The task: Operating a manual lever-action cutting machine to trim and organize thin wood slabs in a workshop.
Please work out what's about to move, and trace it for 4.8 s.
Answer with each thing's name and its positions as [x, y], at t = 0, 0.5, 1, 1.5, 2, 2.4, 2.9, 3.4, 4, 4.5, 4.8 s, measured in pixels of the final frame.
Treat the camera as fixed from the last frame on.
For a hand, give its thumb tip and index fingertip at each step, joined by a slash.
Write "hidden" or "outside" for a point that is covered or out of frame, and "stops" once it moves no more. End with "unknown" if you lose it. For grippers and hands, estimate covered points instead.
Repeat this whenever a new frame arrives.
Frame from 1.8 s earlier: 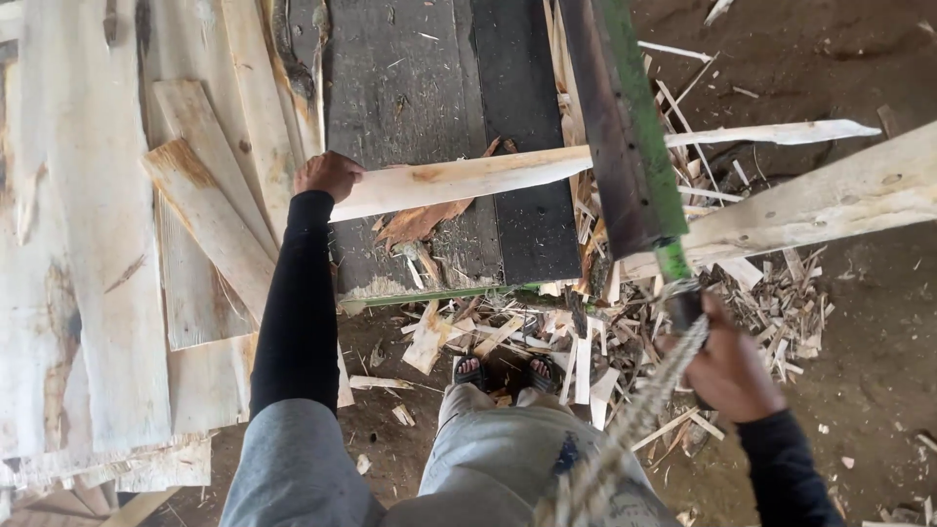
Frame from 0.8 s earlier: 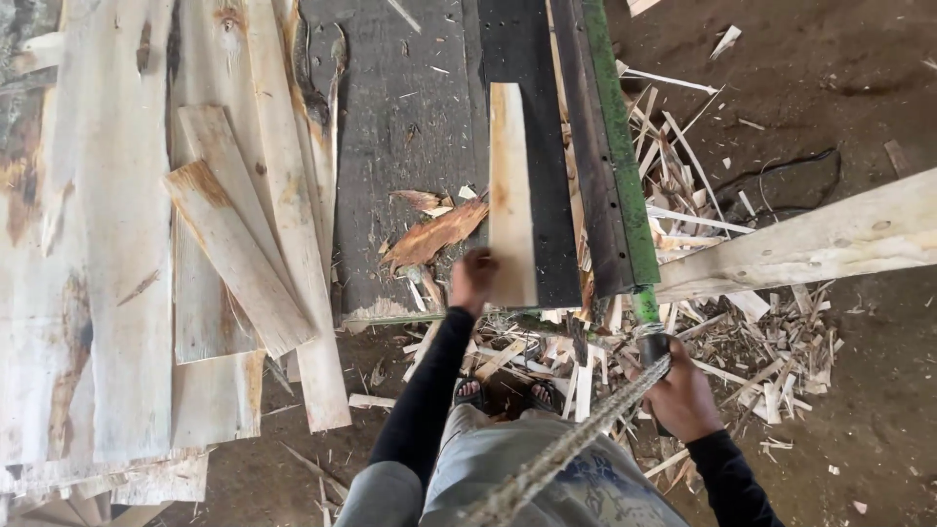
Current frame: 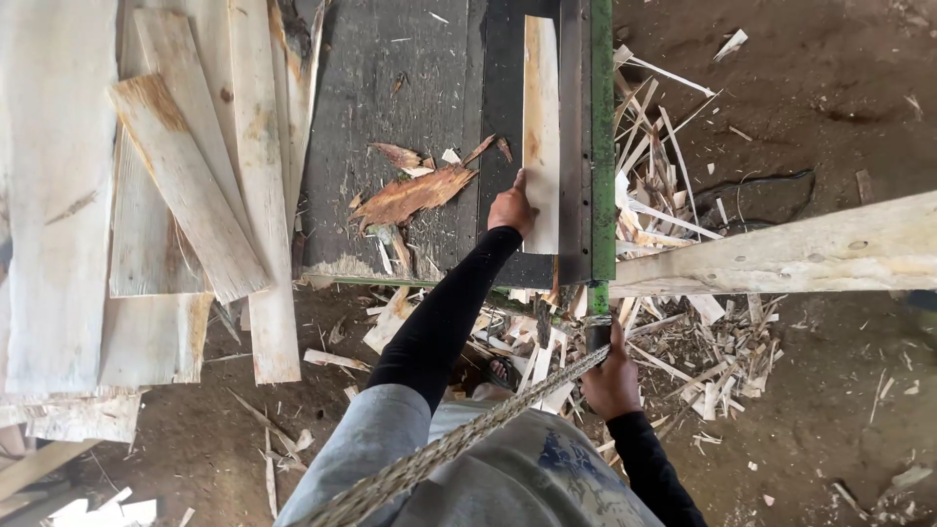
green cutter blade lever with handle: [590, 146] [560, 158] [530, 185] [572, 171] [598, 174] [600, 188] [179, 89] stops
short pale veneer strip with orange streak: [540, 135] [541, 132] [538, 156] [509, 138] [510, 121] [493, 119] [463, 209] [437, 224] [209, 192] [230, 184] [261, 186]
long narrow veneer strip: [261, 154] [261, 154] [261, 154] [261, 154] [261, 154] [261, 154] [261, 154] [261, 154] [261, 154] [197, 116] [169, 112]
short veneer strip with brown end: [190, 187] [190, 187] [190, 187] [190, 187] [190, 187] [190, 187] [190, 187] [190, 187] [190, 187] [190, 162] [215, 158]
left hand: [535, 211]/[519, 168] [527, 204]/[520, 166] [518, 203]/[516, 168] [523, 213]/[495, 170] [520, 195]/[511, 186] [492, 186]/[480, 170] [469, 317]/[455, 304] [455, 324]/[440, 311] [246, 259]/[228, 242] [274, 248]/[220, 227] [271, 230]/[257, 221]
right hand: [583, 354]/[612, 313] [580, 347]/[607, 309] [579, 356]/[602, 320] [571, 348]/[595, 315] [574, 354]/[593, 321] [576, 358]/[598, 325] [539, 366]/[560, 317] [492, 386]/[496, 381] [428, 324]/[437, 282] [307, 279]/[320, 253] [306, 273]/[314, 244]

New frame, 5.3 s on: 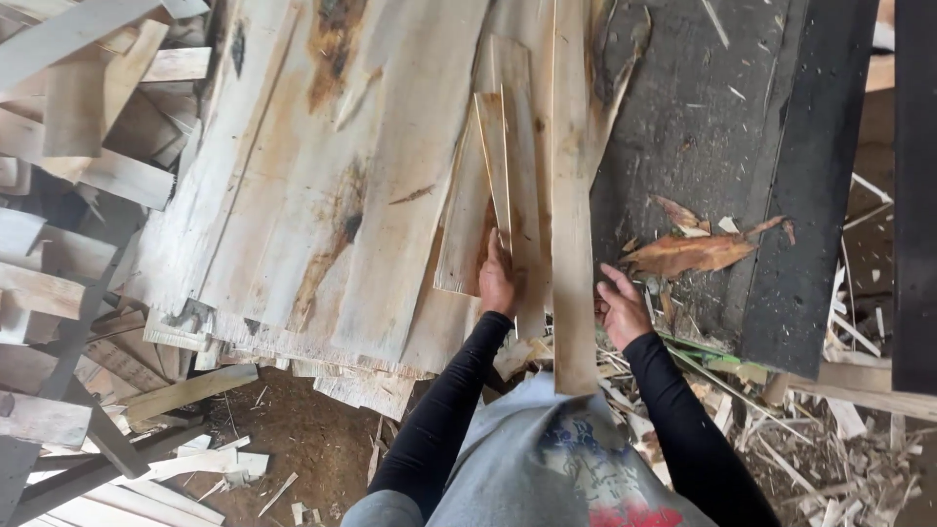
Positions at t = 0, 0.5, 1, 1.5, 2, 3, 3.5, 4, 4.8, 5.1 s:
green cutter blade lever with handle: [919, 205] [919, 205] [919, 205] [919, 205] [919, 205] [919, 205] [919, 205] [919, 205] outside outside
short pale veneer strip with orange streak: [524, 212] [524, 214] [526, 212] hidden hidden [559, 188] [557, 201] [568, 211] stops
long narrow veneer strip: [571, 168] [571, 163] [579, 152] [532, 151] [535, 149] [536, 142] [534, 138] [633, 146] [891, 213] [904, 207]
short veneer strip with brown end: [493, 168] [495, 168] [493, 174] [497, 164] [497, 167] [498, 167] [500, 180] [532, 183] stops
left hand: [521, 272]/[494, 229] [525, 270]/[494, 233] [524, 251]/[493, 235] [507, 252]/[503, 237] [514, 255]/[499, 239] [524, 295]/[507, 271] [523, 321]/[505, 290] [583, 341]/[587, 317] [741, 389]/[729, 354] [759, 350]/[760, 306]
right hand: [600, 285]/[599, 265] [571, 302]/[581, 279] [580, 286]/[592, 261] [540, 287]/[555, 254] [524, 288]/[549, 261] [543, 283]/[558, 261] [532, 309]/[554, 296] [596, 328]/[600, 312] outside/[909, 434] outside

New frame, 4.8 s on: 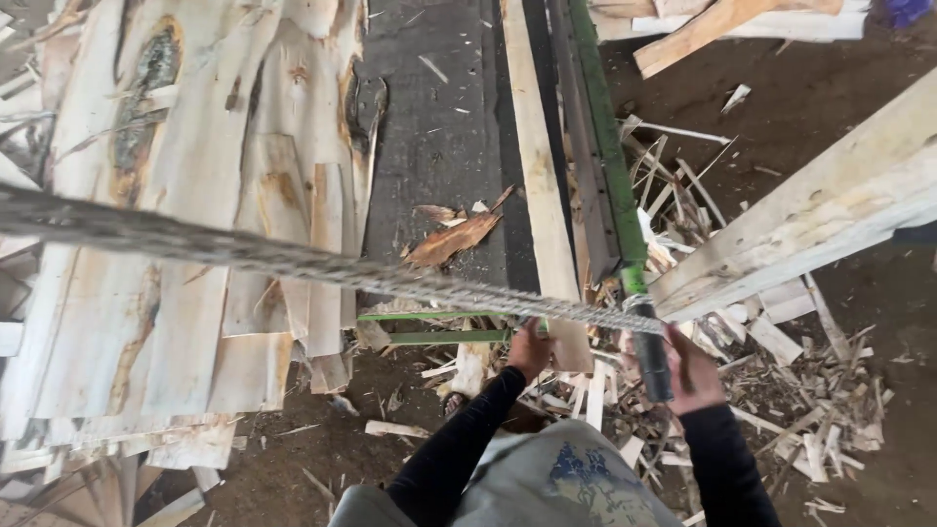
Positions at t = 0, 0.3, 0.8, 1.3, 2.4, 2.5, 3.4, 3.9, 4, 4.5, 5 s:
green cutter blade lever with handle: [600, 154] [605, 147] [587, 140] [577, 147] [582, 164] [575, 174] [578, 129] [564, 155] hidden hidden hidden
long narrow veneer strip: [537, 161] [550, 156] [552, 130] [549, 139] [551, 157] [549, 163] [515, 134] [412, 180] [373, 194] [133, 274] outside
left hand: [554, 341]/[539, 315] [551, 302]/[545, 266] [547, 259]/[548, 229] [550, 253]/[542, 225] [555, 245]/[539, 216] [547, 244]/[535, 212] [503, 296]/[499, 287] [419, 363]/[409, 343] [390, 367]/[380, 348] [216, 394]/[214, 385] [285, 307]/[253, 290]
right hand: [674, 328]/[645, 324] [623, 341]/[638, 308] [616, 338]/[627, 309] [609, 338]/[623, 302] [591, 343]/[614, 312] [585, 351]/[609, 321] [630, 326]/[627, 308] [440, 336]/[442, 307] [403, 342]/[403, 303] [261, 361]/[256, 314] [371, 297]/[387, 261]

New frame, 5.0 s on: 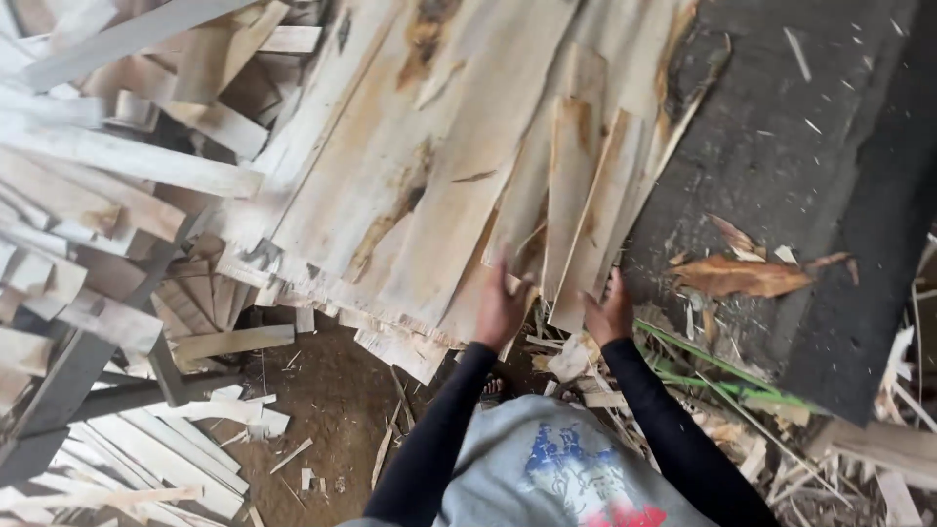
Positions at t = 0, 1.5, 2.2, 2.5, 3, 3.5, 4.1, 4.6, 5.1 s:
short pale veneer strip with orange streak: [597, 220] [582, 236] [504, 280] [471, 292] [518, 278] [459, 275] hidden hidden hidden
short veneer strip with brown end: [568, 190] [561, 214] [491, 291] [462, 308] [506, 289] [446, 286] hidden hidden hidden
short plain veneer strip: [586, 95] [597, 158] [482, 195] [442, 217] [515, 191] [431, 187] hidden hidden hidden
wide veneer sheet with brown knots: [615, 73] [615, 73] [615, 73] [615, 73] [615, 73] [615, 73] [615, 73] [614, 130] [606, 125]
left hand: [531, 278]/[504, 241] [565, 268]/[540, 248] [495, 352]/[509, 352] [433, 324]/[446, 332] [396, 378]/[368, 343] [498, 386]/[494, 364] [130, 260]/[87, 239] [521, 315]/[498, 281] [504, 271]/[501, 279]
right hand: [584, 290]/[623, 264] [585, 299]/[612, 278] [554, 364]/[553, 323] [527, 380]/[521, 335] [543, 368]/[550, 324] [508, 368]/[497, 331] [519, 367]/[521, 329] [583, 347]/[615, 320] [620, 305]/[626, 309]

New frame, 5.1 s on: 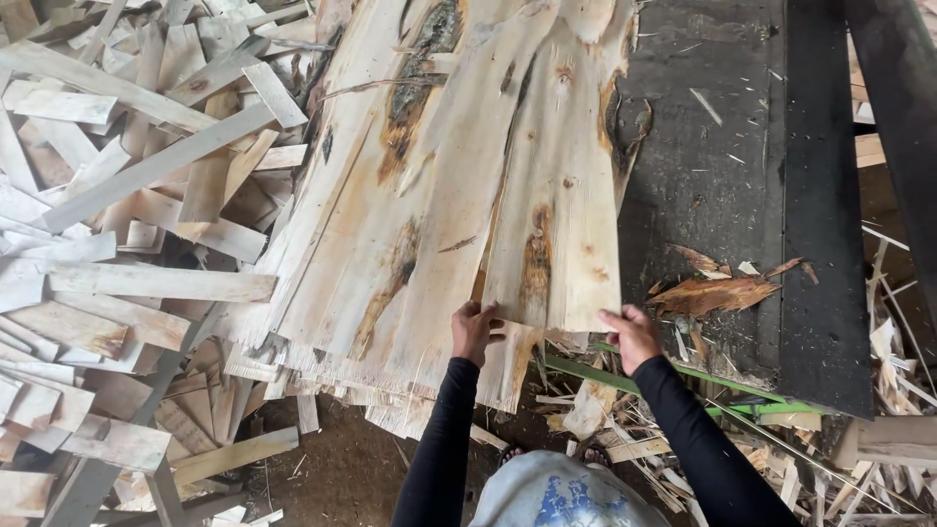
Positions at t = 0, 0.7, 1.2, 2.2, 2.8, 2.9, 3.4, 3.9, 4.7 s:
wide veneer sheet with brown knots: [553, 168] [573, 212] [550, 222] [576, 234] [565, 241] [569, 242] [563, 249] [561, 258] [590, 270]
narrow veneer offcut with dark bark tip: [608, 220] [628, 257] [615, 285] [634, 283] [642, 295] [650, 297] [822, 275] [724, 323] [711, 287]
left hand: [494, 303]/[492, 311] [513, 345]/[509, 335] [482, 342]/[484, 334] [518, 361]/[519, 347] [515, 357]/[515, 356] [518, 362]/[517, 365] [503, 398]/[497, 375] [515, 369]/[517, 351] [578, 415]/[570, 386]
right hand: [602, 314]/[608, 316] [650, 360]/[640, 345] [607, 369]/[607, 364] [623, 380]/[627, 364] [641, 387]/[663, 367] [641, 376]/[660, 362] [738, 353]/[770, 347] [692, 415]/[695, 407] [671, 402]/[672, 370]

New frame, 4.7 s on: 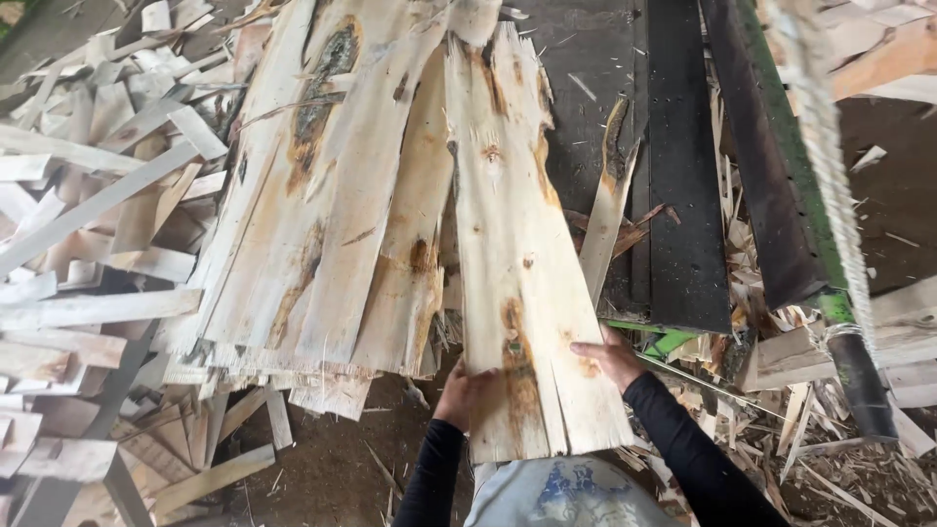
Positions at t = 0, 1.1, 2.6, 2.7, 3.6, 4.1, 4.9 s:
green cutter blade lever with handle: [769, 161] [769, 161] [840, 176] [813, 183] [778, 192] [808, 167] [818, 163]
wide veneer sheet with brown knots: [515, 249] [663, 242] [691, 217] [692, 209] [679, 189] [671, 194] [690, 123]
left hand: [493, 371]/[490, 349] [612, 394]/[608, 378] [653, 344]/[647, 329] [648, 330]/[649, 329] [643, 297]/[630, 285] [701, 340]/[656, 294] [664, 242]/[661, 228]
right hand: [574, 345]/[580, 320] [714, 368]/[736, 357] [885, 380]/[888, 329] [827, 395]/[834, 367] [787, 397]/[797, 372] [825, 388]/[835, 371] [828, 386]/[833, 370]

